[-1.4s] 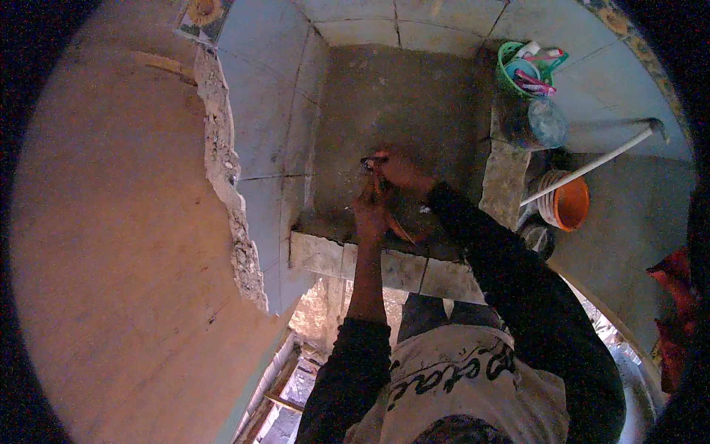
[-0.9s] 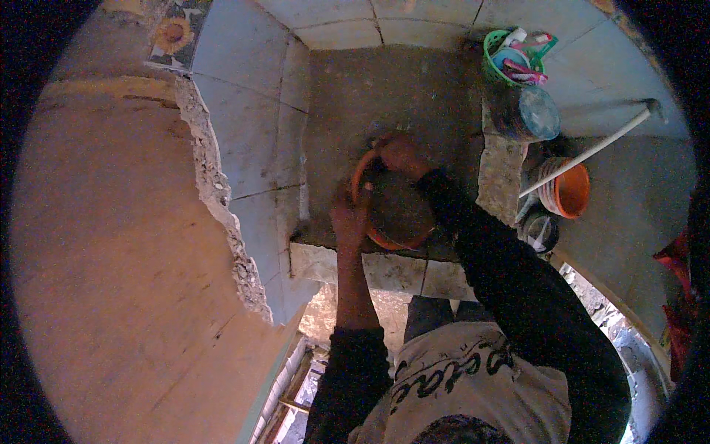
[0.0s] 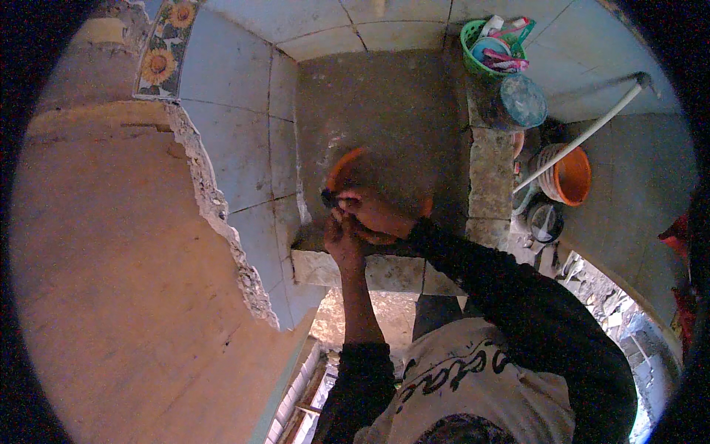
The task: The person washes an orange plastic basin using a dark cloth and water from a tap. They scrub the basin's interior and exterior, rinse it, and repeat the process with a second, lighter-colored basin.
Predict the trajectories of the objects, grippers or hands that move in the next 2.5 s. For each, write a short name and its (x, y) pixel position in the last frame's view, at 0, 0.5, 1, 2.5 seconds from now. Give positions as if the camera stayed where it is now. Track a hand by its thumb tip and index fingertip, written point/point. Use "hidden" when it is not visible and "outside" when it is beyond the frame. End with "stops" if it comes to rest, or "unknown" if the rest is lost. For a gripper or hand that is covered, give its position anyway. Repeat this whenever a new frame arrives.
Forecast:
dark scrubbing cloth: (330, 199) (352, 153) (349, 151) (341, 156)
left hand: (351, 212)/(349, 213) (355, 231)/(350, 226) (332, 185)/(322, 178) (364, 214)/(348, 205)
right hand: (341, 203)/(333, 202) (349, 171)/(350, 165) (349, 158)/(351, 154) (340, 180)/(341, 172)

